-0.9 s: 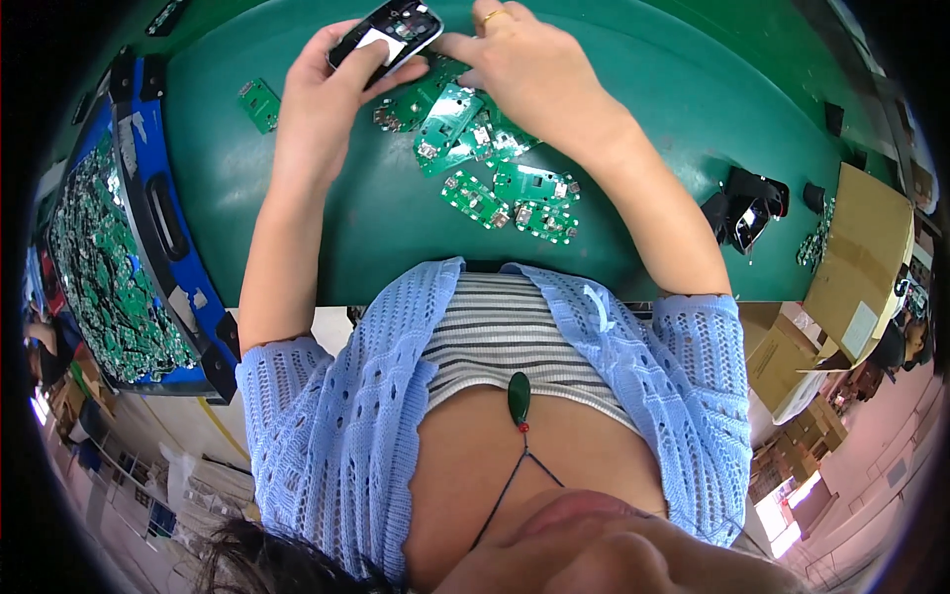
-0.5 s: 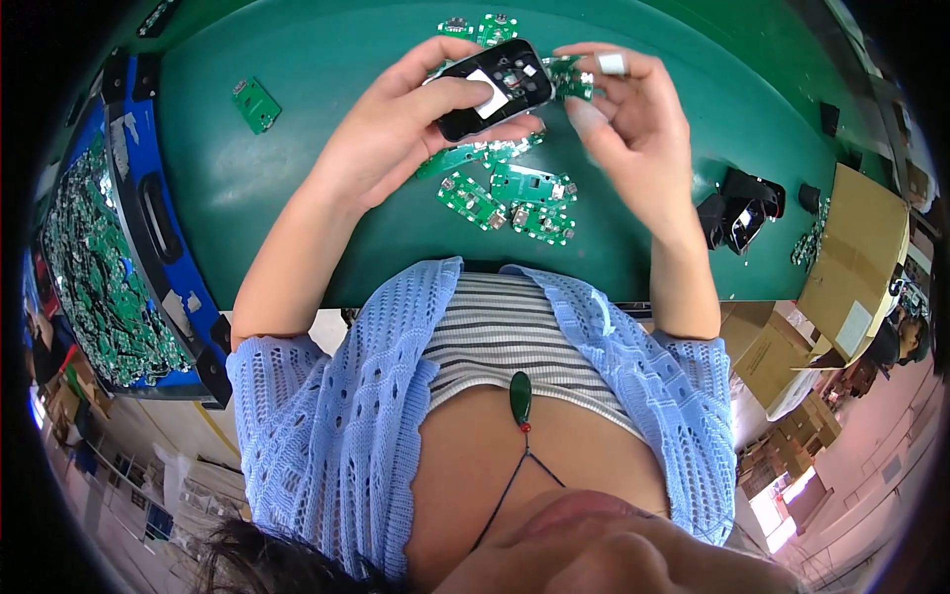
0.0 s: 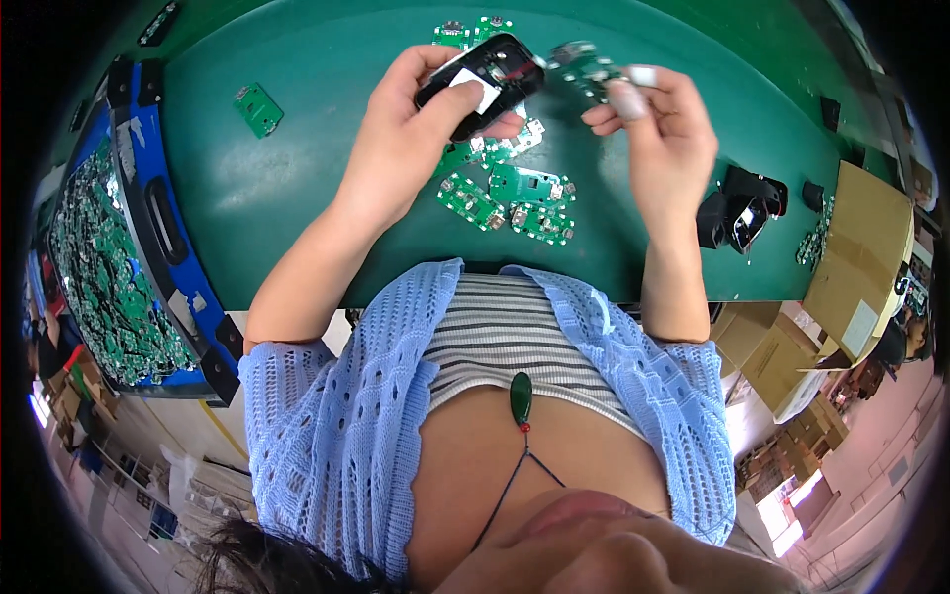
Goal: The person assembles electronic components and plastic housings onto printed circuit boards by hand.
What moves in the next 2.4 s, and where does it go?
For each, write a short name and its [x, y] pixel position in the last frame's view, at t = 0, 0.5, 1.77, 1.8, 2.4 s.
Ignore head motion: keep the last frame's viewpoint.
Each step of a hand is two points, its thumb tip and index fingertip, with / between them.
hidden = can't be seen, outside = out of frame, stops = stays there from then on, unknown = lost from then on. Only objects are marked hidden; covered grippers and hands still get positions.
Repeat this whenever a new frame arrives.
black plastic housing with white label: [481, 85] [476, 93] [516, 66] [517, 66] [489, 85]
green printed circuit board: [588, 73] [540, 77] [497, 51] [498, 49] [524, 111]
left hand: [477, 83]/[481, 67] [482, 84]/[479, 68] [510, 90]/[521, 62] [511, 90]/[525, 70] [521, 111]/[521, 76]
right hand: [600, 86]/[613, 69] [590, 102]/[587, 95] [555, 98]/[559, 87] [556, 99]/[560, 88] [543, 103]/[559, 90]

